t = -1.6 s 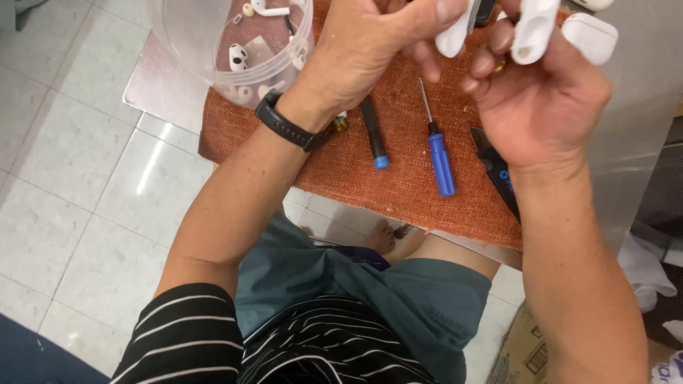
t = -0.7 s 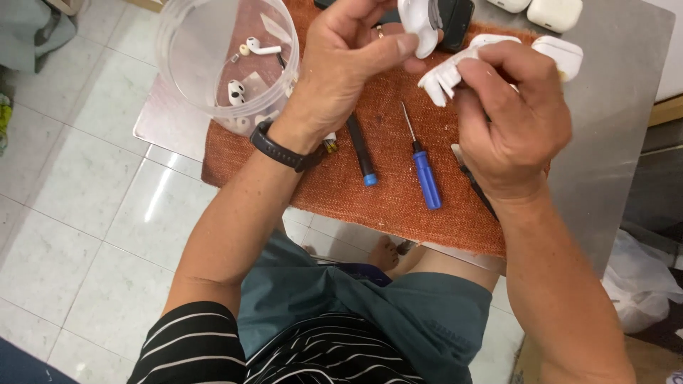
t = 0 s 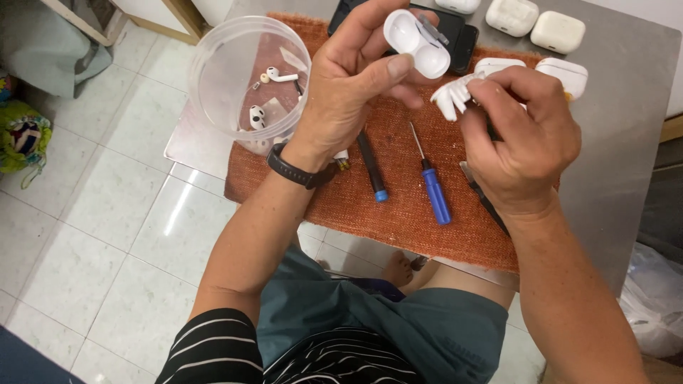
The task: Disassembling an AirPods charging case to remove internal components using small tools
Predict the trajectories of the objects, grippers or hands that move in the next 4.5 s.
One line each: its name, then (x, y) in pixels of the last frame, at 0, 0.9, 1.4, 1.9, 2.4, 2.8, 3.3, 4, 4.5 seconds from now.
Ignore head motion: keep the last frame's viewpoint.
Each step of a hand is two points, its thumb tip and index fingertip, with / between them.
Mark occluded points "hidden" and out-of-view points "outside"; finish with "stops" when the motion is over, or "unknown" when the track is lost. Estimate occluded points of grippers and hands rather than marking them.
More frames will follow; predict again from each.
white AirPods case lid with metal hinge: (416, 44) (407, 36) (444, 85) (445, 91) stops
white AirPods case inner tray: (459, 94) (438, 103) hidden hidden hidden hidden hidden hidden hidden
left hand: (408, 64)/(408, 3) (395, 51)/(400, 2) (438, 91)/(458, 41) (438, 93)/(457, 50) stops
right hand: (490, 85)/(473, 82) (445, 104)/(448, 95) (462, 91)/(460, 88) (462, 92)/(456, 100) (475, 86)/(457, 65) (461, 100)/(456, 64) (459, 103)/(455, 69) (453, 102)/(456, 70) (452, 104)/(453, 64)

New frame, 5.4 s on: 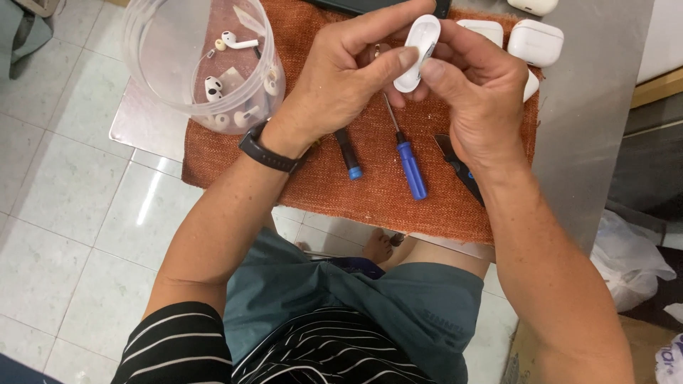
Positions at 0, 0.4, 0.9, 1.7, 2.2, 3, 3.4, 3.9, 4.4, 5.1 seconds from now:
white AirPods case lid with metal hinge: (416, 53) (413, 50) (385, 40) (390, 32) (395, 28) (398, 29) (395, 29) (399, 28) (401, 31) (411, 27)
white AirPods case inner tray: hidden hidden (416, 80) (434, 39) (447, 28) (432, 33) (430, 33) (430, 33) (424, 34) (438, 24)
left hand: (418, 55)/(430, 1) (413, 49)/(429, 2) (382, 21)/(354, 53) (396, 34)/outside (405, 38)/(404, 21) (405, 47)/outside (402, 47)/outside (400, 52)/outside (404, 43)/outside (409, 52)/outside
right hand: (420, 63)/(425, 20) (424, 62)/(427, 20) (432, 80)/(430, 43) (452, 46)/(440, 22) (463, 30)/(446, 16) (447, 47)/outside (441, 46)/outside (439, 49)/outside (432, 47)/(440, 0) (437, 46)/(444, 4)

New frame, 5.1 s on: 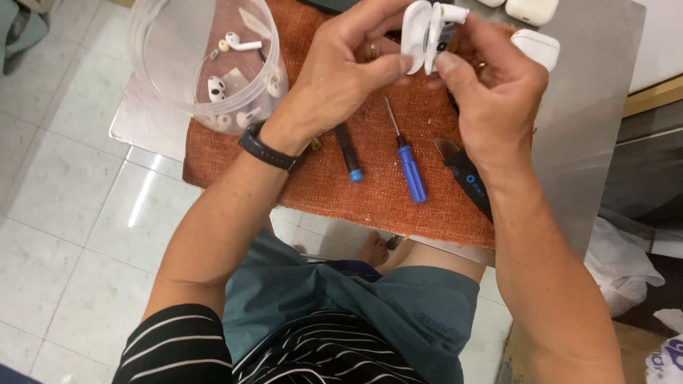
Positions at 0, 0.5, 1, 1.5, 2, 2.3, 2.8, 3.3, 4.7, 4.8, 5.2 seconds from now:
white AirPods case lid with metal hinge: (415, 36) (412, 37) (428, 41) (429, 34) (428, 32) (427, 34) stops
white AirPods case inner tray: (442, 34) (426, 59) (436, 64) (446, 56) (448, 54) (447, 54) (445, 56) (447, 57) (445, 57) (444, 59) (448, 54)
left hand: (413, 60)/outside (419, 81)/(409, 45) (414, 93)/(427, 84) (418, 60)/(420, 5) (419, 62)/(419, 6) (419, 60)/(421, 5) (421, 62)/(420, 11) (425, 65)/(426, 21) (417, 72)/(429, 14) (416, 71)/(431, 15) (423, 68)/(434, 18)
right hand: (440, 54)/(447, 15) (442, 51)/(446, 49) (444, 61)/(448, 26) (439, 59)/(466, 16) (439, 57)/(468, 24) (441, 55)/(465, 27) (437, 60)/(462, 29) (443, 57)/(465, 29) (431, 57)/(449, 35) (435, 55)/(448, 38) (438, 60)/(451, 41)

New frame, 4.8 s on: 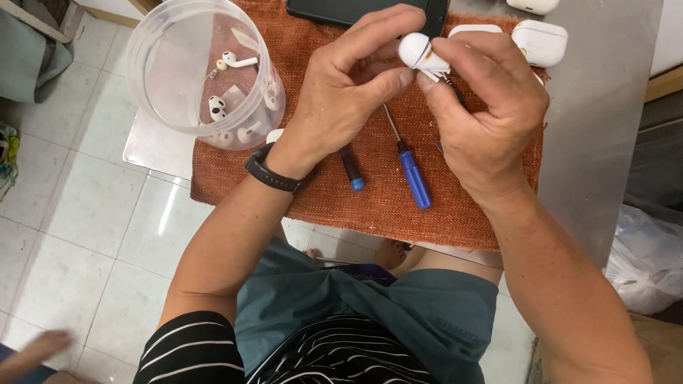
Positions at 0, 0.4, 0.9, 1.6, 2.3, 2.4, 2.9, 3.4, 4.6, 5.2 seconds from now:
white AirPods case inner tray: (434, 64) (437, 58) (443, 54) (440, 55) (443, 61) (441, 62) (440, 63) (439, 57) stops
left hand: (409, 76)/(418, 19) (414, 74)/(421, 23) (415, 72)/(423, 15) (410, 59)/(415, 19) (410, 62)/(419, 26) (411, 62)/(421, 28) (415, 64)/(431, 24) (416, 66)/(415, 21) (417, 73)/(428, 23) (420, 79)/(425, 23)
right hand: (425, 60)/(436, 43) (428, 65)/(439, 45) (446, 50)/(445, 26) (435, 57)/(447, 20) (446, 58)/(448, 29) (446, 60)/(444, 35) (440, 63)/(447, 28) (431, 64)/(448, 25) (440, 65)/(446, 24) (431, 64)/(444, 30)

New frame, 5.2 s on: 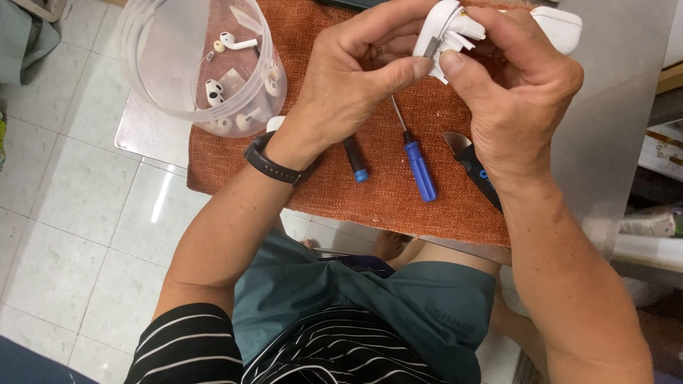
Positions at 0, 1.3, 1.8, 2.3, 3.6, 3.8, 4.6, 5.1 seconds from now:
white AirPods case lid with metal hinge: (434, 31) (427, 30) (422, 30) (423, 39) (429, 41) (427, 43) (428, 44) (427, 34)
white AirPods case inner tray: (456, 39) (459, 40) (453, 41) (449, 49) (448, 48) (446, 50) (443, 52) (449, 45)
left hand: (434, 66)/(443, 4) (435, 62)/outside (424, 58)/(428, 20) (424, 48)/(431, 14) (429, 64)/(447, 8) (425, 61)/(451, 9) (423, 68)/(453, 8) (425, 64)/outside
right hand: (445, 50)/(462, 13) (450, 45)/(466, 9) (446, 44)/(463, 12) (451, 40)/(450, 25) (461, 33)/(462, 4) (460, 35)/(463, 8) (450, 44)/(458, 18) (463, 35)/(461, 6)

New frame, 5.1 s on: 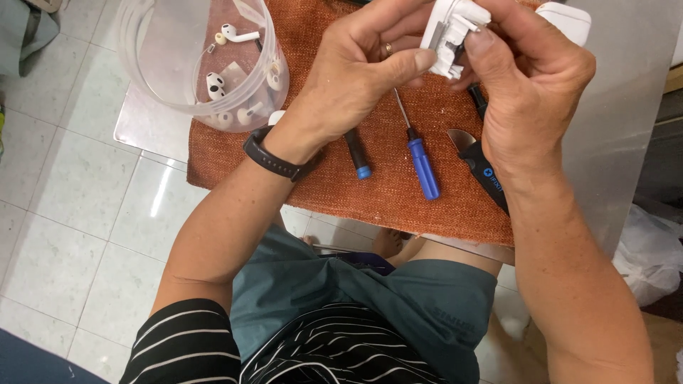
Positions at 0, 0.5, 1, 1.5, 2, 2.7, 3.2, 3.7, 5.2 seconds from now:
white AirPods case inner tray: (458, 38) (461, 27) (457, 23) (464, 21) (460, 30) (463, 31) (465, 29) (470, 27) (462, 35)
left hand: (433, 58)/outside (436, 55)/outside (434, 69)/outside (435, 68)/outside (436, 56)/outside (437, 55)/outside (430, 42)/outside (424, 35)/outside (441, 55)/outside
right hand: (472, 29)/outside (443, 45)/(459, 11) (473, 26)/(463, 17) (458, 41)/outside (439, 51)/(465, 3) (456, 33)/outside (481, 29)/outside (487, 23)/outside (454, 34)/(462, 1)

